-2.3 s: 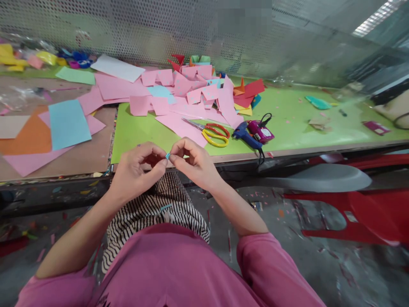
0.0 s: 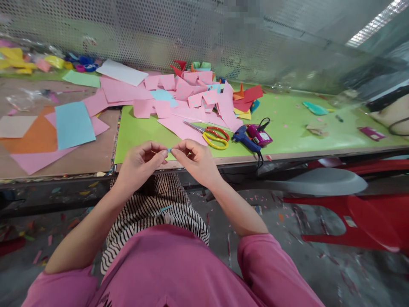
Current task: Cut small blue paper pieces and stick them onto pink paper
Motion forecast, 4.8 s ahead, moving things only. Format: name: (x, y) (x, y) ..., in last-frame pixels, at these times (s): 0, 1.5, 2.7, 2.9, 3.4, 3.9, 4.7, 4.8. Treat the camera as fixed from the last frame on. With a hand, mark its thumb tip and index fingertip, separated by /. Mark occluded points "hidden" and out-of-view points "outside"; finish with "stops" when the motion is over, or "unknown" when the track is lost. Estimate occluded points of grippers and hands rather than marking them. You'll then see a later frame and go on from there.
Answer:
scissors with red and yellow handles: (209, 135) (198, 179) (196, 181) (195, 181) (194, 186) (209, 187) (179, 156) (187, 148)
small blue paper piece: (169, 151) (146, 134) (149, 138) (148, 138) (152, 148) (150, 154) (170, 164) (170, 163)
left hand: (169, 152)/(166, 153) (147, 133)/(143, 139) (150, 137)/(147, 144) (151, 137)/(146, 144) (152, 147)/(148, 149) (150, 152)/(147, 156) (168, 169)/(167, 170) (171, 169)/(167, 165)
right hand: (170, 150)/(173, 155) (211, 194)/(188, 185) (201, 193)/(188, 188) (205, 195)/(187, 189) (213, 198)/(187, 194) (219, 210)/(198, 193) (166, 173)/(180, 156) (167, 166)/(181, 152)

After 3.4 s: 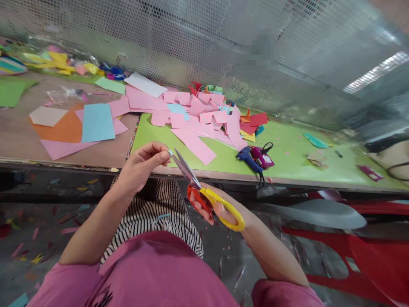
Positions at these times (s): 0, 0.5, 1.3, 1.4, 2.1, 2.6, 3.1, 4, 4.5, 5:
scissors with red and yellow handles: (203, 193) (218, 195) (193, 164) (201, 157) (215, 162) (199, 170) (221, 158) (199, 181) stops
small blue paper piece: (171, 153) (167, 158) (183, 169) (183, 169) (185, 170) (185, 176) (190, 166) (175, 155) stops
left hand: (172, 152)/(166, 153) (168, 157)/(164, 159) (179, 174)/(179, 175) (183, 175)/(179, 171) (184, 172)/(180, 173) (181, 176)/(182, 177) (188, 170)/(187, 166) (179, 152)/(172, 157) (175, 152)/(168, 157) (175, 153)/(169, 157)
right hand: (221, 205)/(193, 201) (228, 215)/(204, 201) (180, 177)/(193, 164) (182, 171)/(194, 160) (185, 172)/(200, 165) (182, 182)/(196, 170) (189, 165)/(202, 163) (185, 192)/(198, 174) stops

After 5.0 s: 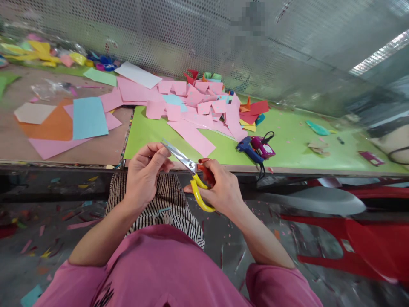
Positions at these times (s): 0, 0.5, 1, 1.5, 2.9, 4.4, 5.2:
scissors with red and yellow handles: (195, 173) (205, 170) (201, 174) (200, 172) (217, 166) (221, 148) (221, 148)
small blue paper piece: (167, 147) (167, 147) (168, 147) (174, 155) (190, 166) (186, 161) (182, 168)
left hand: (170, 147)/(164, 152) (170, 145)/(164, 151) (170, 146)/(165, 150) (171, 157)/(169, 155) (184, 167)/(189, 168) (184, 166)/(184, 159) (176, 168)/(178, 167)
right hand: (182, 184)/(196, 168) (187, 183)/(206, 175) (184, 186)/(199, 170) (182, 188)/(200, 165) (187, 171)/(203, 159) (187, 163)/(189, 166) (183, 170)/(183, 167)

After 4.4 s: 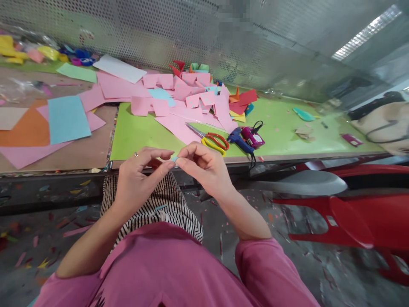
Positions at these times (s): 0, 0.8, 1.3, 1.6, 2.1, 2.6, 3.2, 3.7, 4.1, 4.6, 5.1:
scissors with red and yellow handles: (210, 140) (210, 140) (210, 140) (210, 140) (210, 140) (208, 141) (209, 187) (204, 190) (203, 190) (201, 191) (207, 189)
small blue paper piece: (174, 158) (170, 165) (170, 159) (170, 157) (172, 155) (166, 149) (162, 147) (162, 147) (164, 148) (163, 153) (163, 155)
left hand: (173, 163)/(172, 156) (165, 166)/(166, 164) (167, 163)/(169, 158) (171, 161)/(166, 157) (169, 155)/(166, 154) (170, 148)/(164, 151) (164, 145)/(160, 148) (164, 147)/(161, 148) (165, 147)/(161, 149) (166, 151)/(160, 155) (164, 153)/(160, 155)
right hand: (174, 159)/(177, 162) (170, 167)/(171, 164) (172, 158)/(172, 160) (174, 158)/(176, 159) (173, 161)/(173, 160) (219, 149)/(213, 141) (233, 210)/(196, 197) (220, 210)/(192, 201) (225, 211)/(192, 202) (199, 218)/(192, 199) (212, 208)/(202, 202)

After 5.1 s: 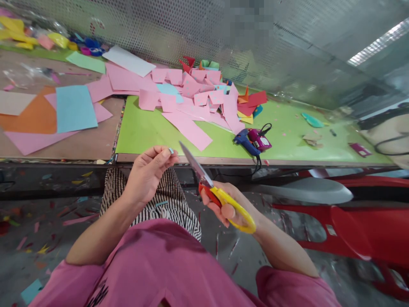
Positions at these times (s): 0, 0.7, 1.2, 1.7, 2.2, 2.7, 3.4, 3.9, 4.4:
scissors with red and yellow handles: (213, 188) (212, 177) (212, 170) (223, 133) (229, 132) stops
small blue paper piece: (171, 151) (170, 151) (171, 145) (188, 122) (191, 120) (190, 121) (189, 126) stops
left hand: (173, 149)/(168, 151) (171, 149)/(167, 152) (172, 141)/(165, 143) (189, 126)/(187, 122) (191, 122)/(190, 123) stops
right hand: (219, 208)/(206, 201) (215, 199)/(201, 188) (208, 180)/(206, 178) (223, 139)/(230, 133) (194, 120)/(192, 121) (193, 118)/(193, 123) (193, 113)/(195, 124) (201, 111)/(204, 118) (192, 128)/(190, 127)

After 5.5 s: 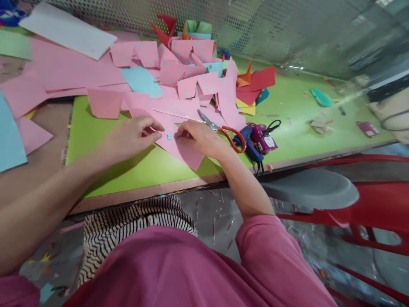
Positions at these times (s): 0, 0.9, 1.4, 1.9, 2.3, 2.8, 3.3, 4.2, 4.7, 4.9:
left hand: (163, 134)/(163, 134) (158, 135)/(161, 139) (157, 134)/(165, 133) (153, 136)/(162, 135) (152, 136)/(166, 132) (149, 137)/(165, 132) (152, 135)/(164, 131) (157, 135)/(165, 135) stops
right hand: (181, 137)/(178, 137) (177, 133)/(167, 135) (182, 141)/(171, 141) (180, 141)/(172, 141) (180, 140)/(172, 137) (188, 138)/(181, 138) (180, 137)/(178, 136) (179, 136)/(176, 138) (186, 117)/(181, 119) (182, 130)/(176, 129)

